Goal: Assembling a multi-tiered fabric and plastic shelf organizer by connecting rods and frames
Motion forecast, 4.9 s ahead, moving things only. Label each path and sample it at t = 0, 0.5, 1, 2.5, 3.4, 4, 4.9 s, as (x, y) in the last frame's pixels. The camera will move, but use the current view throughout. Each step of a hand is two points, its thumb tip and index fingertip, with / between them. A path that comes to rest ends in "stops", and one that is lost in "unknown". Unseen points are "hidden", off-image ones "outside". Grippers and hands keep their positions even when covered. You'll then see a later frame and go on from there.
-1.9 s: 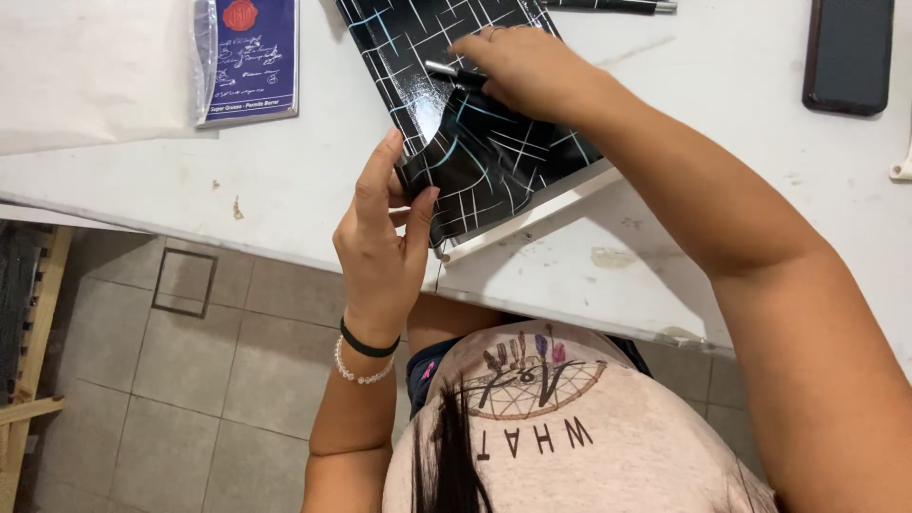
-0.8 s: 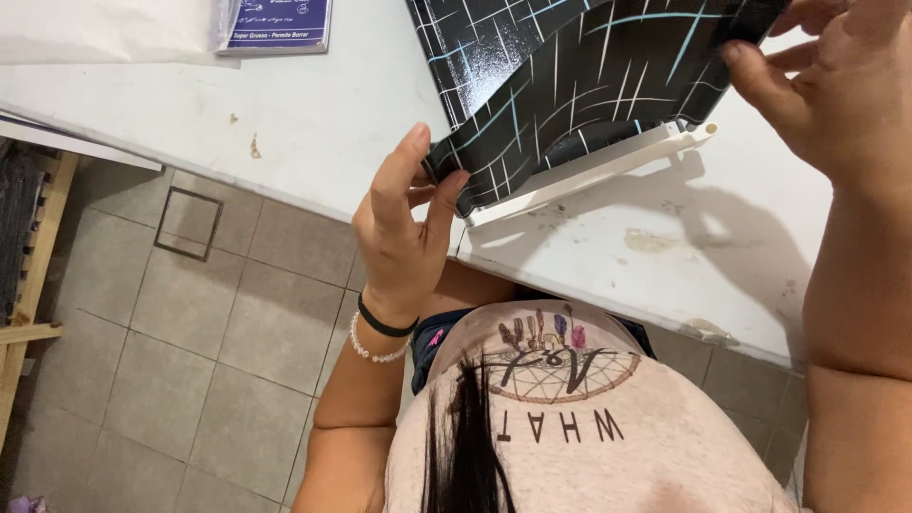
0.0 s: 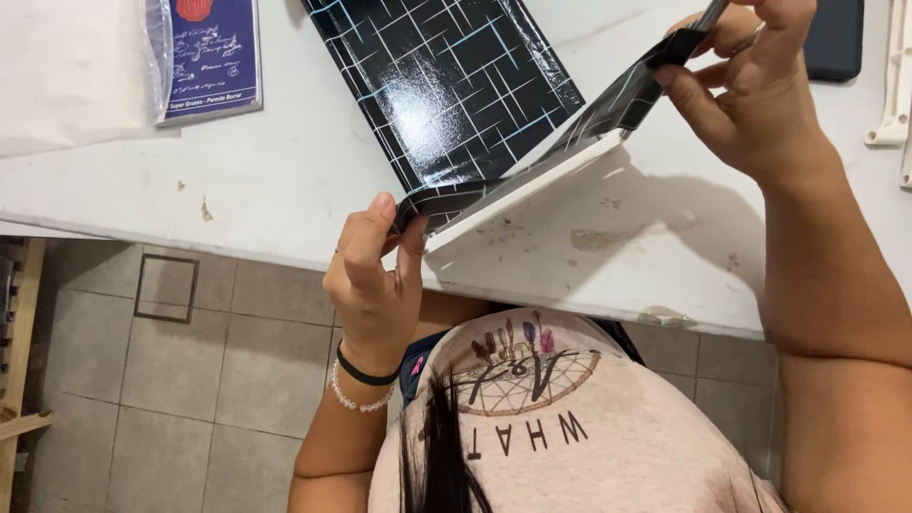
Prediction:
partly assembled black fabric shelf with white frames and side panels: (449, 86) (448, 81) (447, 77) (447, 71) (438, 69) (432, 55) (432, 55)
left hand: (414, 219)/(386, 211) (413, 221)/(383, 213) (417, 221)/(383, 214) (420, 215)/(395, 210) (415, 224)/(396, 217) (427, 232)/(392, 185) (422, 168)/(457, 145)
right hand: (666, 71)/(734, 13) (681, 90)/(734, 40) (678, 90)/(735, 40) (677, 71)/(716, 45) (717, 44)/(735, 25) (735, 51)/(744, 14) (701, 21)/outside

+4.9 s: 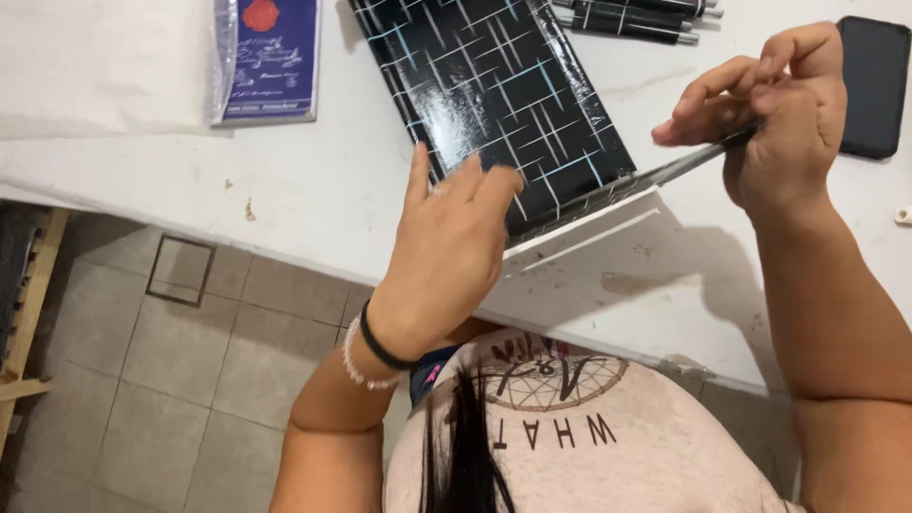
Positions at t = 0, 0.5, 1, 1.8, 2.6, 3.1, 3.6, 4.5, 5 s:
partly assembled black fabric shelf with white frames and side panels: (499, 100) (499, 100) (478, 75) (164, 91) stops
long black patterned fabric panel with two rods: hidden hidden hidden outside outside outside (675, 96) (612, 219) (619, 222)
left hand: (476, 213)/(512, 196) (408, 146)/(395, 137) (414, 124)/(423, 137) (166, 167)/(186, 170) (116, 212)/(78, 212) (329, 195)/(284, 156) (468, 138)/(441, 183) (447, 243)/(430, 229) (440, 250)/(421, 228)
right hand: (749, 105)/(769, 67) (744, 105)/(690, 116) (752, 109)/(651, 117) outside outside outside unknown

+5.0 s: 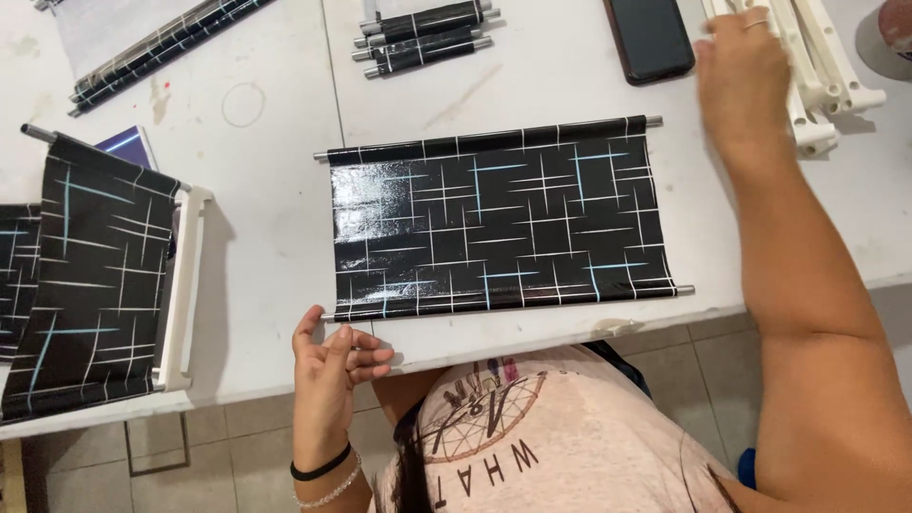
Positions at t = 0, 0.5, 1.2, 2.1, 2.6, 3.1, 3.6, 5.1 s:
long black patterned fabric panel with two rods: (499, 221) (499, 221) (499, 221) (522, 220) (518, 222) (522, 220) stops
white plastic connector frame: (728, 39) (720, 13) (307, 294) (283, 237) (282, 242) (274, 232) (259, 217) (281, 232)
left hand: (343, 327)/(324, 311) (327, 341)/(298, 311) (346, 237)/(342, 183) (294, 197)/(277, 154) (301, 200)/(284, 153) (275, 181)/(272, 147) (261, 173)/(249, 150) (286, 179)/(292, 152)
right hand: (694, 47)/(704, 34) (722, 31)/(752, 29) (342, 225)/(342, 216) (333, 163)/(334, 150) (319, 150)/(332, 144) (332, 148)/(339, 140) (339, 152)/(341, 142) (328, 146)/(339, 142)

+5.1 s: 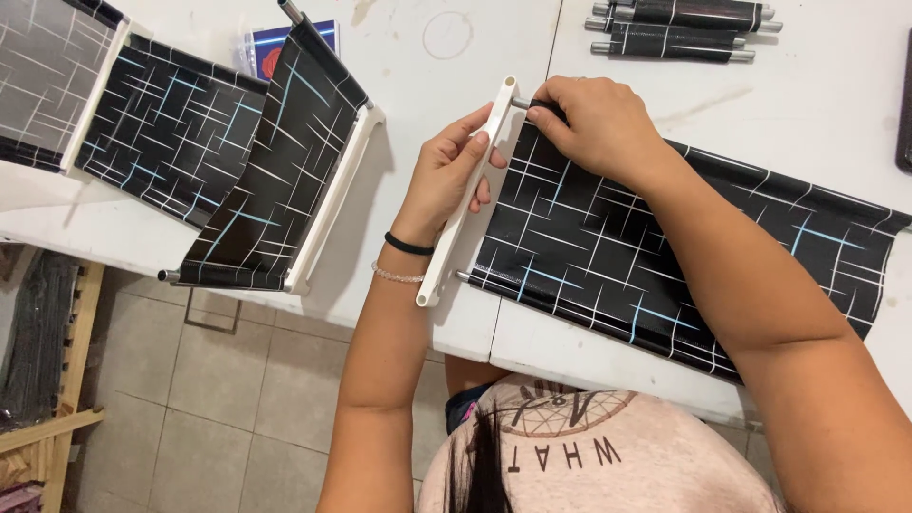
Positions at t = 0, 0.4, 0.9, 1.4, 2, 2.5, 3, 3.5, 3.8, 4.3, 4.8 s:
long black patterned fabric panel with two rods: (681, 254) (682, 255) (683, 254) (682, 254) (685, 254) (675, 260) (655, 249) (672, 255) (669, 262) stops
left hand: (485, 135)/(496, 106) (486, 134)/(496, 106) (486, 133)/(497, 107) (487, 133)/(498, 107) (492, 143)/(500, 109) (495, 138)/(497, 109) (482, 136)/(492, 117) (496, 111)/(504, 116) (496, 110)/(505, 131) (496, 113)/(496, 141) (498, 118)/(498, 149)
right hand: (534, 112)/(541, 110) (535, 113)/(540, 112) (533, 117)/(539, 116) (534, 114)/(540, 114) (531, 117)/(539, 120) (544, 120)/(558, 82) outside outside outside outside outside

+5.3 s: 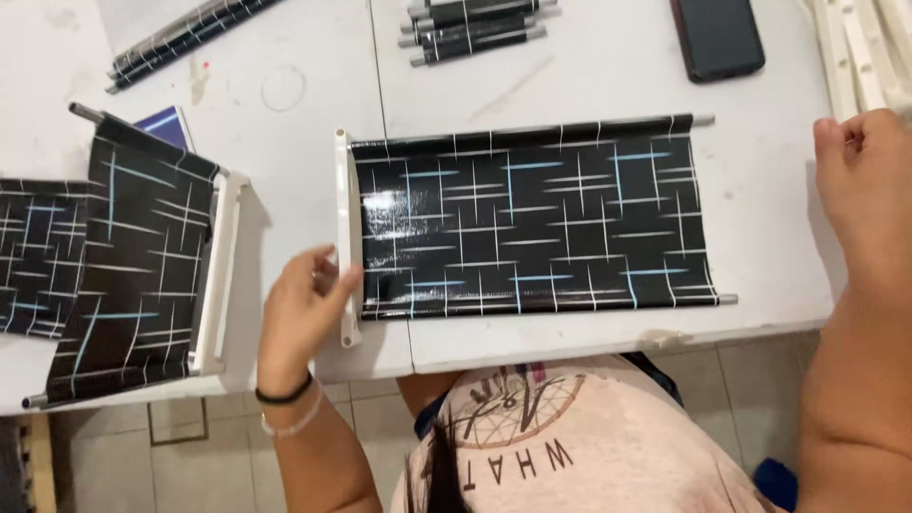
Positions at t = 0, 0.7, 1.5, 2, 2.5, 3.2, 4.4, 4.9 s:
long black patterned fabric panel with two rods: (530, 221) (520, 222) (534, 218) (545, 220) (553, 212) (545, 205) (543, 220) (548, 223)
white plastic connector frame: (348, 237) (340, 237) (354, 229) (358, 223) (358, 220) (350, 223) (361, 220) (368, 218)
left hand: (358, 268)/(333, 249) (353, 310)/(351, 300) (364, 301)/(358, 285) (366, 300)/(361, 281) (374, 300)/(364, 275) (323, 270)/(365, 293) (326, 270)/(377, 295) (314, 272)/(377, 292)
right hand: (817, 127)/(830, 154) (487, 308)/(490, 295) (506, 329)/(504, 284) (749, 259)/(745, 283) (752, 263)/(757, 275) (730, 274)/(754, 271) (426, 302)/(439, 301) (426, 303)/(437, 304)

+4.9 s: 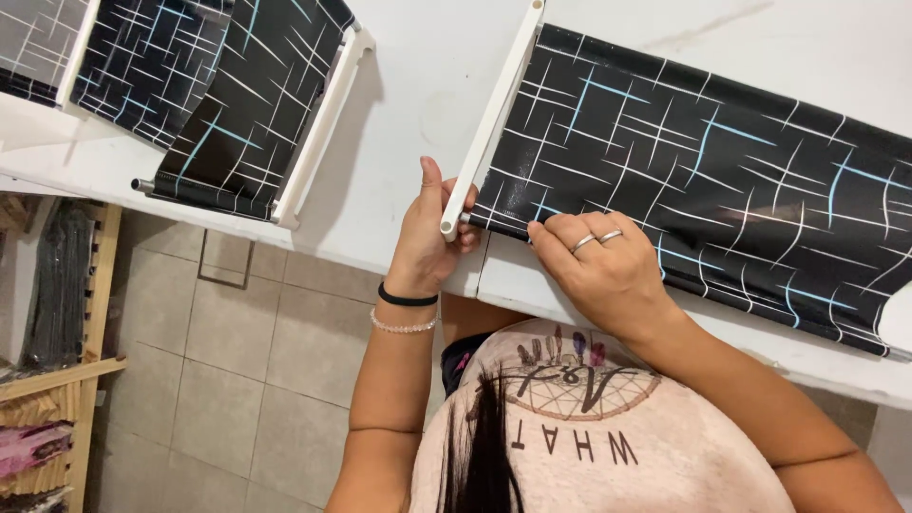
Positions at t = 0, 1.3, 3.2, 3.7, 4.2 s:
long black patterned fabric panel with two rods: (708, 191) (713, 194) (660, 130) (682, 112) (690, 72)
white plastic connector frame: (493, 121) (494, 121) (405, 92) (420, 82) (391, 94)
left hand: (418, 160)/(470, 205) (419, 161)/(474, 206) (369, 176)/(389, 160) (412, 167)/(435, 166) (416, 192)/(457, 193)

